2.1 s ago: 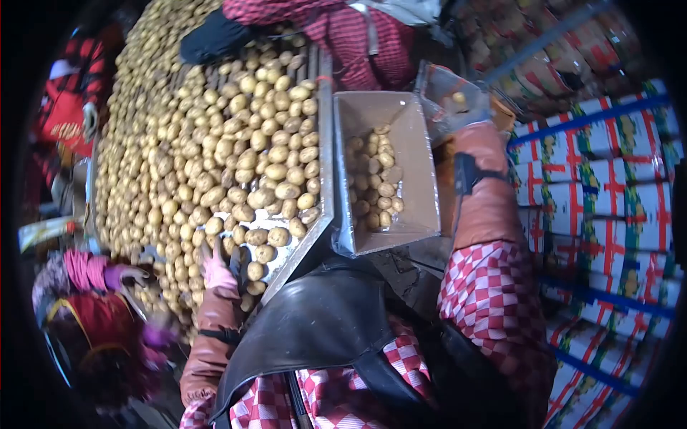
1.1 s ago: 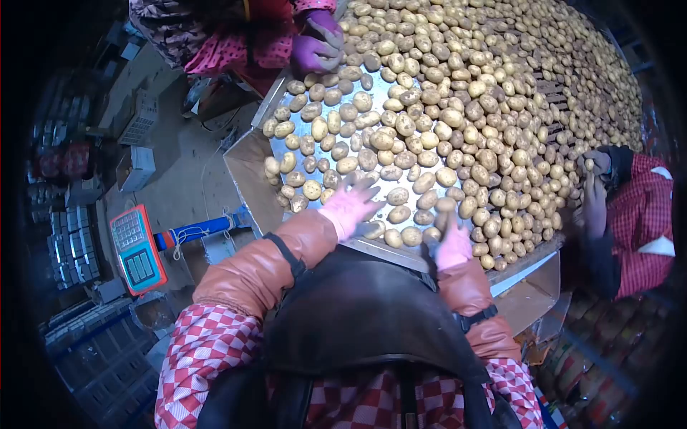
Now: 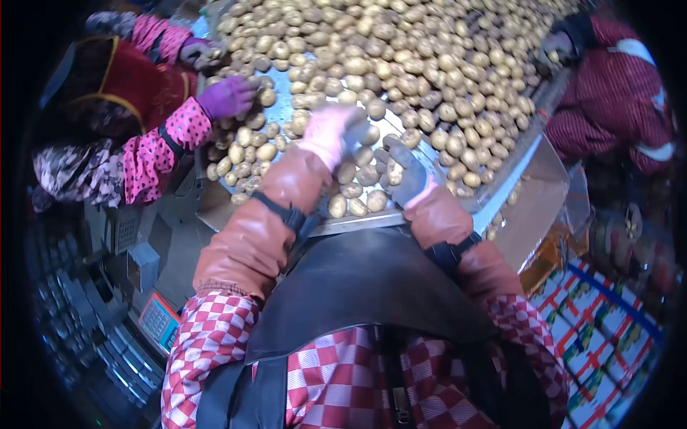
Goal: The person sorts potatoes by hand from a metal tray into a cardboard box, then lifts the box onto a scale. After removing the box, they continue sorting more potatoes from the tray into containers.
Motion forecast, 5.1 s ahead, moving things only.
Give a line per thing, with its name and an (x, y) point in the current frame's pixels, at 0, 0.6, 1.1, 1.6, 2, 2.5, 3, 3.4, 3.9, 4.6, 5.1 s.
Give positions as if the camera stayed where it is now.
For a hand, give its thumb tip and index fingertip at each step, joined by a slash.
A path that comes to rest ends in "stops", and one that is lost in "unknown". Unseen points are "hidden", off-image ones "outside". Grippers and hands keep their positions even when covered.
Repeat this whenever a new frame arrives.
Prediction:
left hand: (361, 133)/(356, 109) (371, 179)/(374, 149) (296, 198)/(295, 177) (297, 203)/(293, 191) (380, 185)/(387, 163) (308, 191)/(293, 169) (278, 178)/(270, 166) (251, 116)/(254, 108) (280, 125)/(275, 115) (299, 166)/(317, 169) (230, 273)/(222, 265)
right hand: (402, 149)/(389, 140) (467, 176)/(490, 160) (399, 158)/(387, 142) (415, 187)/(411, 167) (498, 192)/(488, 179) (369, 189)/(384, 149) (385, 111)/(387, 91) (340, 178)/(333, 149) (356, 155)/(351, 143) (299, 196)/(296, 188) (346, 96)/(352, 95)

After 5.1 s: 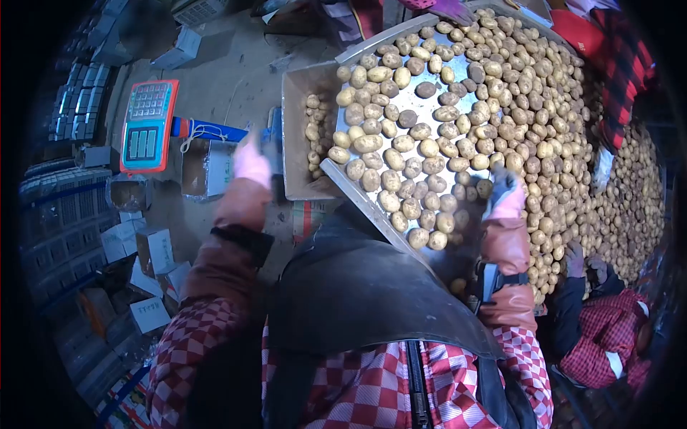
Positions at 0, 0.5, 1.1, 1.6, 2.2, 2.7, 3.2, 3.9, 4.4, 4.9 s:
yellow potato: hidden hidden hidden hidden hidden hidden hidden (493, 160) (510, 218) (487, 233)
handful of potatoes: hidden hidden hidden hidden hidden hidden hidden (487, 215) (500, 239) (477, 249)
left hand: (261, 145)/(262, 130) (369, 91)/(371, 92) (385, 172)/(404, 168) (467, 173)/(482, 155) (405, 197)/(421, 192) (420, 161)/(426, 155) (474, 160)/(476, 153) (502, 167)/(497, 155) (518, 239)/(514, 224) (485, 247)/(492, 230)
right hand: (496, 166)/(497, 169) (430, 191)/(439, 173) (473, 200)/(479, 189) (434, 214)/(440, 209) (420, 236)/(432, 228) (422, 202)/(446, 176) (473, 224)/(467, 213) (502, 197)/(497, 184) (511, 219)/(502, 210) (505, 232)/(496, 219)

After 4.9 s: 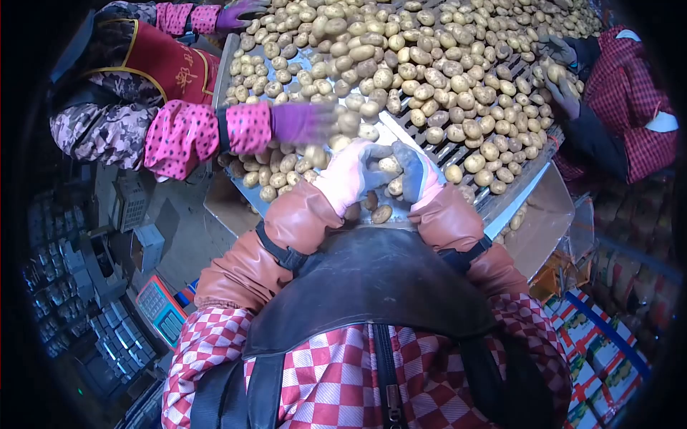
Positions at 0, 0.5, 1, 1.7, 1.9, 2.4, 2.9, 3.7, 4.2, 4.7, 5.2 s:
handful of potatoes: (397, 186) (407, 182) (437, 198) (451, 186) (473, 193) (596, 232) hidden hidden hidden hidden hidden
left hand: (396, 179)/(393, 157) (379, 149)/(375, 130) (391, 69)/(381, 54) (398, 153)/(391, 128) (429, 145)/(422, 112) (374, 173)/(376, 153) (301, 183)/(296, 168) (324, 112)/(319, 93) (300, 179)/(294, 165) (352, 207)/(364, 188) (316, 155)/(306, 136)
right hand: (401, 147)/(387, 146) (419, 157)/(403, 152) (464, 178)/(432, 179) (485, 176)/(458, 161) (489, 185)/(478, 176) (600, 244)/(595, 233) (453, 145)/(441, 138) (333, 219)/(327, 197) (387, 186)/(386, 172) (382, 111)/(379, 93) (396, 120)/(384, 121)

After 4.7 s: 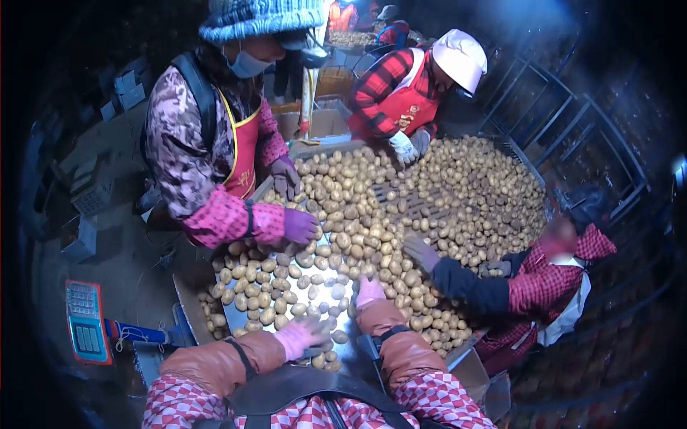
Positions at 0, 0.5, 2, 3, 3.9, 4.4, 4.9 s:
left hand: (318, 346)/(334, 336) (302, 301)/(302, 285) (284, 335)/(303, 324) (327, 282)/(316, 284) (295, 282)/(286, 268) (290, 333)/(299, 326) (273, 283)/(274, 276)
right hand: (361, 292)/(364, 279) (371, 300)/(362, 299) (358, 333)/(359, 326) (350, 314)/(360, 296) (450, 370)/(459, 369) (360, 344)/(372, 333) (353, 304)/(364, 285)

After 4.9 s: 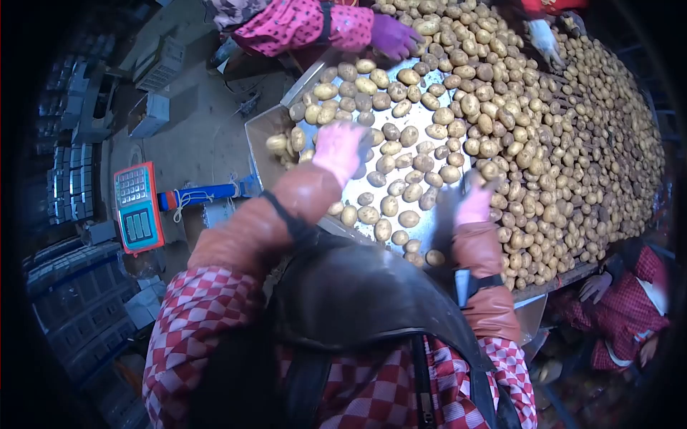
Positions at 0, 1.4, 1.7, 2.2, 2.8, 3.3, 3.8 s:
round yellow potato: hidden hidden hidden hidden (441, 219) (461, 247) (468, 259)
left hand: (366, 141)/(370, 132) (298, 115)/(299, 98) (311, 116)/(309, 108) (429, 230)/(432, 205) (452, 241)/(458, 222) (454, 264)/(473, 233) (478, 268)/(476, 259)
right hand: (461, 188)/(482, 169) (409, 217)/(419, 193) (424, 196)/(427, 181) (429, 201)/(420, 202) (473, 211)/(458, 204) (492, 245)/(462, 235) (477, 260)/(467, 260)

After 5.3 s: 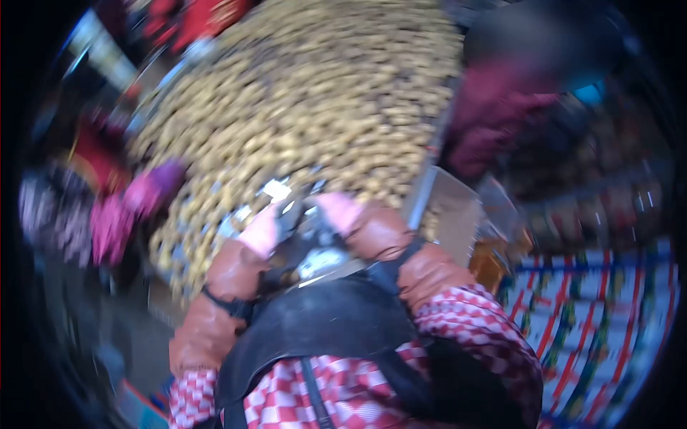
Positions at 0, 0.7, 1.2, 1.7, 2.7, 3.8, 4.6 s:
round yellow potato: hidden hidden (300, 204) (287, 228) hidden hidden hidden
left hand: (303, 214)/(301, 200) (325, 185)/(324, 208) (283, 180)/(305, 196) (276, 203)/(287, 222) (216, 256)/(210, 238) (220, 266)/(216, 251) (173, 271)/(160, 264)
right hand: (315, 215)/(312, 209) (312, 213)/(312, 196) (310, 217)/(299, 188) (287, 239)/(282, 219) (242, 250)/(231, 228) (298, 170)/(294, 156) (274, 231)/(270, 214)

